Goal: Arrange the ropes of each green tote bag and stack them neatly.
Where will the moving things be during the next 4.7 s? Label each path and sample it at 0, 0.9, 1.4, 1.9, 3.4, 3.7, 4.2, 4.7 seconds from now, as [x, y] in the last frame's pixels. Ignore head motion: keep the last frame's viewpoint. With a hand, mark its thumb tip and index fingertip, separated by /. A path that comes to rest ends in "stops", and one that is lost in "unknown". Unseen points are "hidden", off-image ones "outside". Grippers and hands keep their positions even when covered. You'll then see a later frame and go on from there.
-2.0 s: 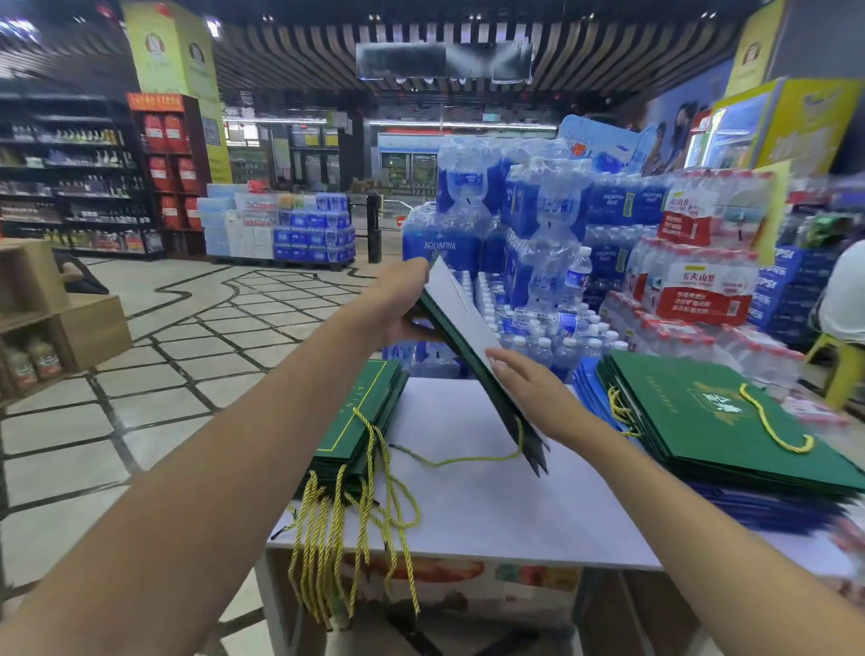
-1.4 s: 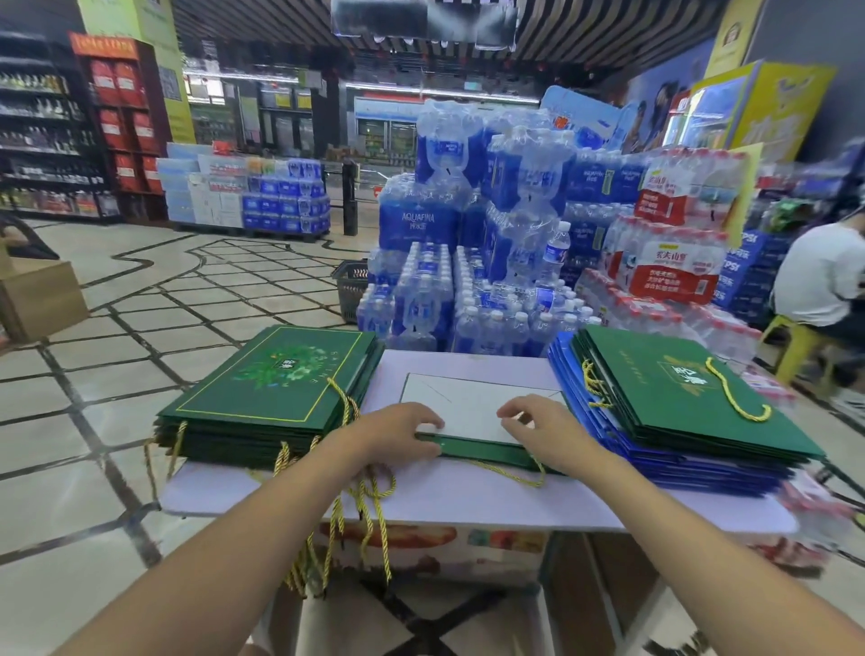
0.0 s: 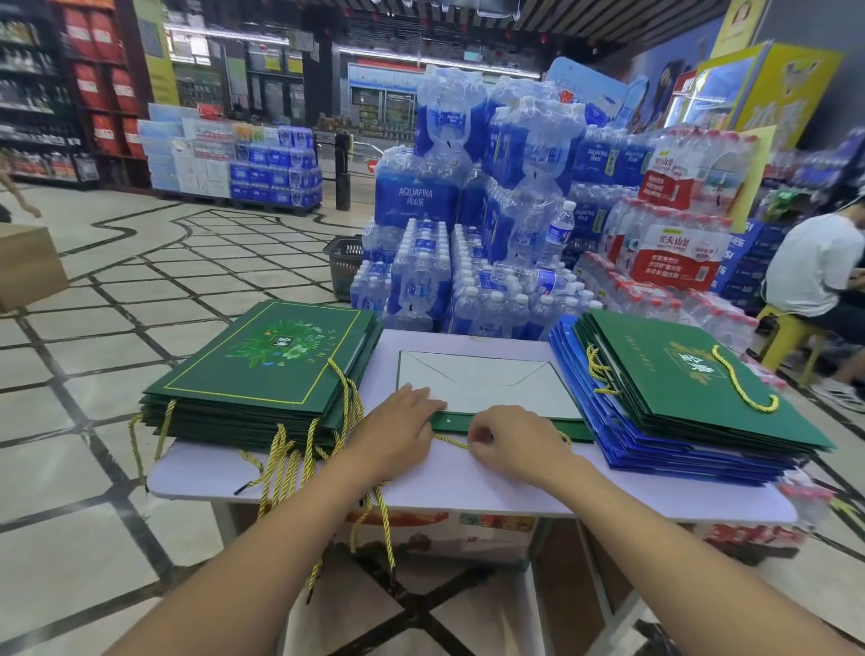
left hand: [424, 418]/[442, 396] [435, 425]/[443, 398] [435, 416]/[445, 398] [432, 409]/[436, 393] [422, 419]/[436, 397] [428, 424]/[437, 398] [438, 409]/[436, 420] [455, 430]/[438, 401]
right hand: [476, 442]/[472, 446] [465, 414]/[463, 419] [457, 407]/[445, 413] [446, 407]/[444, 411] [467, 438]/[489, 439] [479, 428]/[487, 426] [475, 371]/[474, 375] [463, 330]/[487, 361]

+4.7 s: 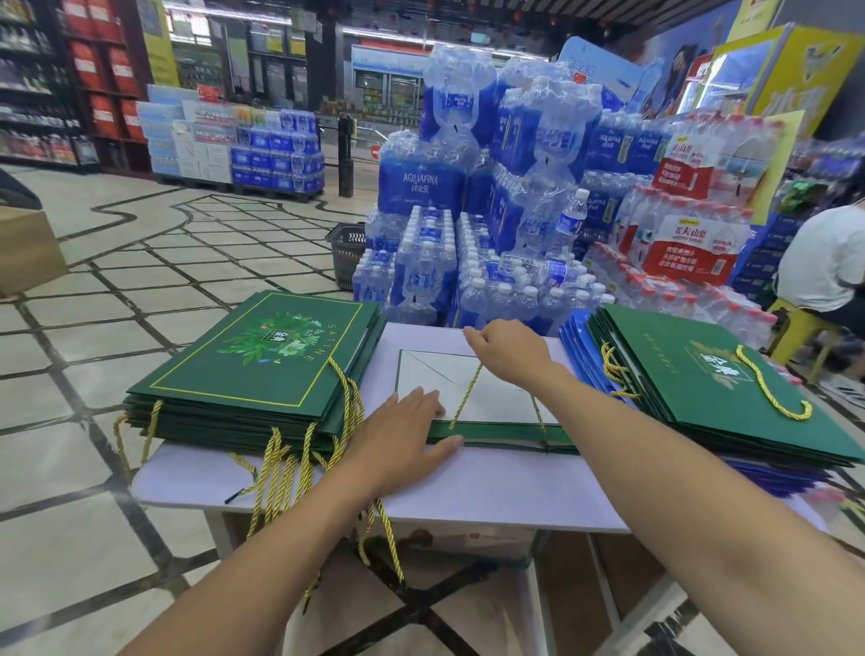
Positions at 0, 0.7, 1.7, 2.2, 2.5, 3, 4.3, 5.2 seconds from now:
green tote bag with yellow rope handles: [489, 399] [491, 398] [493, 381] [493, 299] [505, 408] [514, 419] [501, 413] [478, 369]
left hand: [462, 435]/[444, 402] [454, 437]/[443, 404] [429, 396]/[454, 376] [448, 327]/[461, 326] [473, 426]/[482, 434] [468, 412]/[449, 391] [447, 404]/[446, 367] [433, 376]/[449, 352]
right hand: [471, 326]/[496, 360] [475, 340]/[486, 369] [497, 396]/[498, 392] [527, 287]/[539, 247] [494, 394]/[502, 381] [473, 451]/[489, 407] [474, 421]/[480, 392] [523, 396]/[539, 395]

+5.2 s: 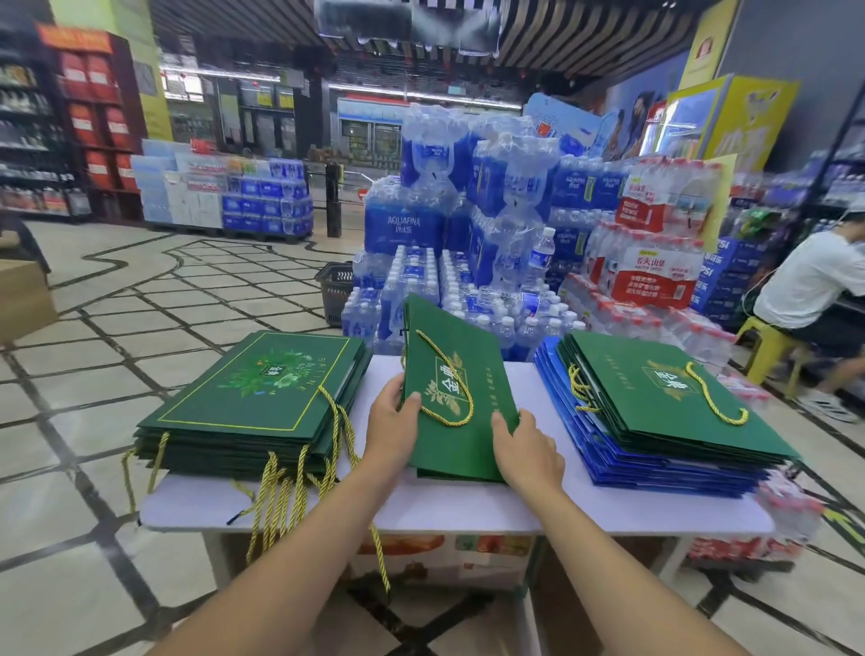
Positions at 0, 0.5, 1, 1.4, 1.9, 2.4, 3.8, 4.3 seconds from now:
green tote bag with yellow rope handles: [457, 392] [469, 321] [641, 325] [643, 385] [633, 382] [663, 381] [652, 380] [652, 380]
green tote bag with yellow rope handles: [264, 380] [264, 380] [264, 380] [264, 380] [264, 380] [264, 380] [468, 408] [467, 412]
left hand: [415, 399]/[428, 377] [429, 332]/[424, 317] [597, 322]/[577, 316] [611, 380]/[593, 362] [605, 383]/[575, 360] [554, 369]/[540, 332] [453, 449]/[474, 413] [428, 433]/[423, 435]
right hand: [498, 415]/[514, 414] [523, 343]/[536, 322] [697, 335]/[715, 327] [704, 402]/[720, 395] [692, 400]/[707, 390] [608, 364]/[604, 352] [500, 427]/[492, 418] [498, 430]/[488, 422]

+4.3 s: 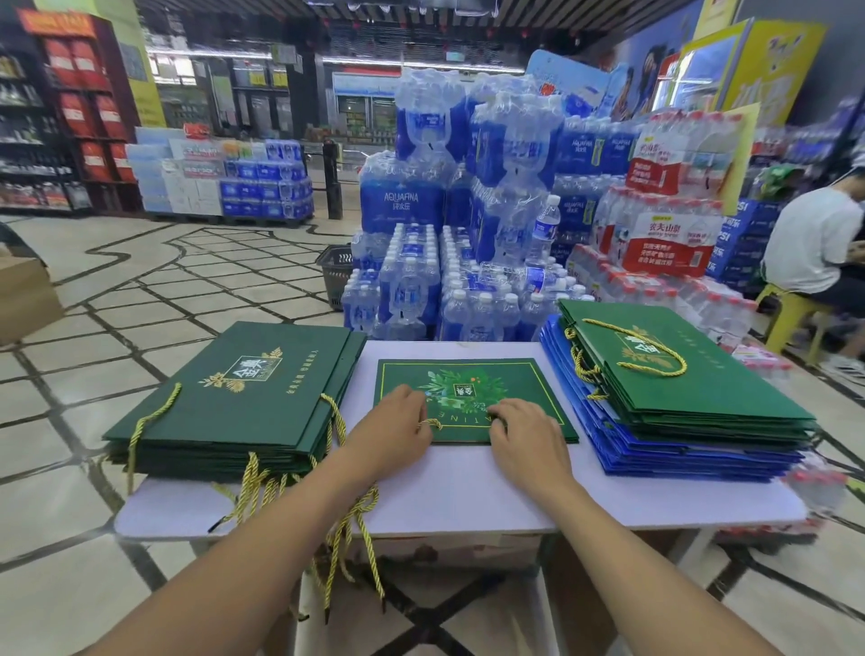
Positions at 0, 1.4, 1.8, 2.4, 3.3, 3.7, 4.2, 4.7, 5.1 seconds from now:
left hand: [424, 424]/[420, 426] [459, 431]/[462, 403] [458, 426]/[438, 388] [458, 429]/[453, 409] [458, 428]/[454, 413] [457, 419]/[453, 418] [450, 409]/[450, 417] [451, 410]/[448, 420] [447, 404]/[447, 414]
right hand: [501, 417]/[490, 409] [528, 398]/[525, 380] [515, 400]/[517, 385] [511, 416]/[507, 388] [508, 419]/[499, 397] [502, 412]/[491, 400] [505, 415]/[500, 395] [498, 423]/[491, 410] [514, 403]/[524, 393]

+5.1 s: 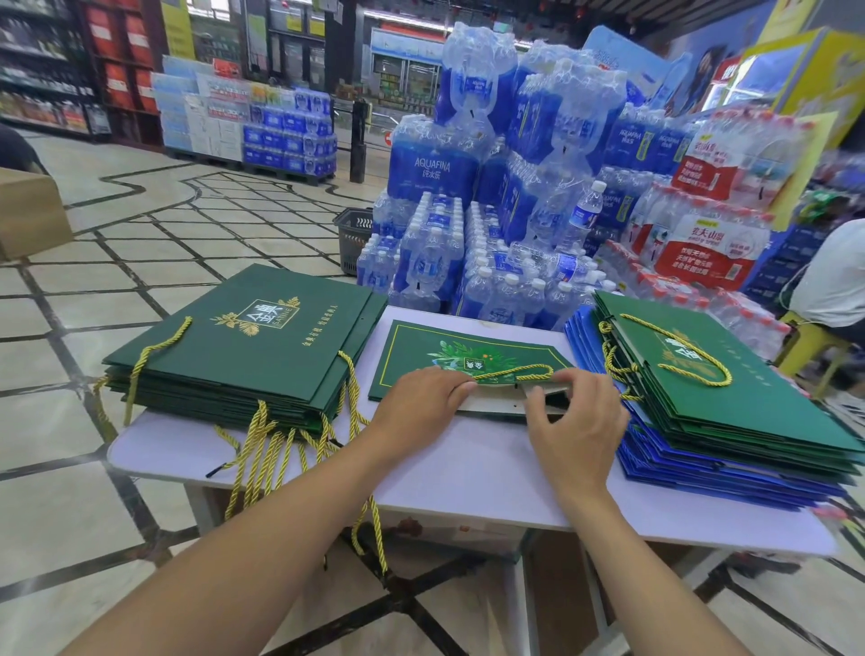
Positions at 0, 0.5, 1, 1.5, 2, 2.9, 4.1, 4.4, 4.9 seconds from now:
green tote bag with yellow rope handles: [473, 367] [477, 367] [477, 366] [474, 367] [474, 369] [476, 376] [460, 355] [494, 289] [496, 320]
left hand: [469, 381]/[465, 391] [470, 385]/[463, 397] [471, 384]/[461, 397] [473, 388]/[464, 398] [478, 406]/[484, 390] [478, 405]/[491, 387] [487, 411]/[480, 354] [522, 315]/[503, 288] [472, 281]/[473, 272]
right hand: [542, 390]/[554, 381] [525, 395]/[528, 421] [519, 404]/[514, 427] [517, 392]/[523, 417] [517, 364]/[522, 376] [465, 322]/[480, 342] [557, 362]/[569, 342] [559, 246]/[579, 224] [489, 347]/[509, 298]

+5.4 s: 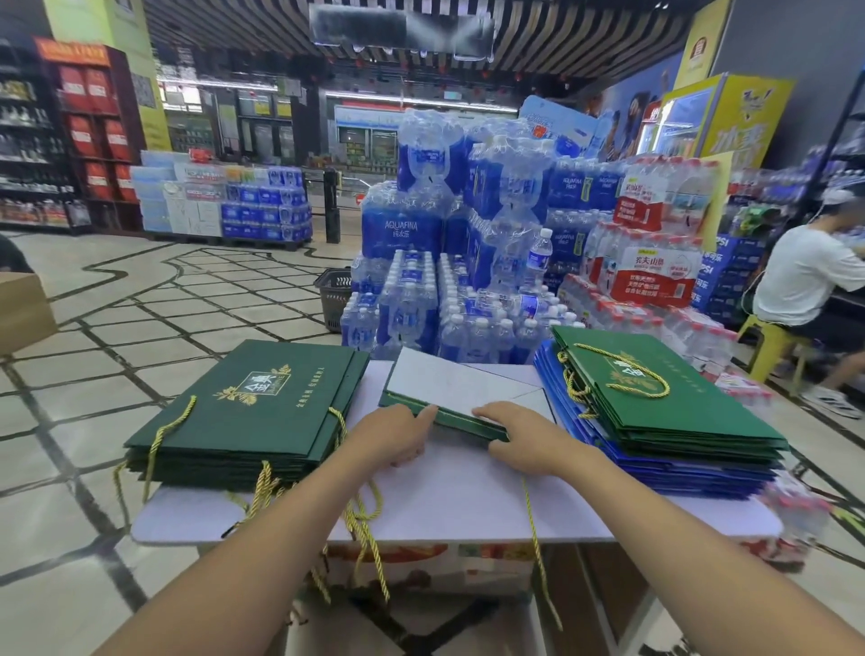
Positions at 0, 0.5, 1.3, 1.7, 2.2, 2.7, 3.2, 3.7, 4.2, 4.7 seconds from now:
green tote bag with yellow rope handles: [466, 395] [468, 410] stops
left hand: [432, 404]/[414, 452] [411, 443]/[426, 422] [427, 444]/[431, 429] [429, 443]/[430, 430] [427, 437]/[429, 430] [426, 435]/[429, 430] [426, 432]/[429, 429] [425, 430]/[429, 430] [432, 443]/[431, 431] [432, 440]/[432, 430]
right hand: [497, 444]/[477, 412] [535, 461]/[500, 467] [437, 327]/[430, 337] [428, 366]/[435, 379] [453, 427]/[440, 410] [451, 425]/[432, 421] [447, 426]/[425, 409] [447, 429]/[429, 413] [450, 436]/[437, 409] [440, 437]/[422, 415]

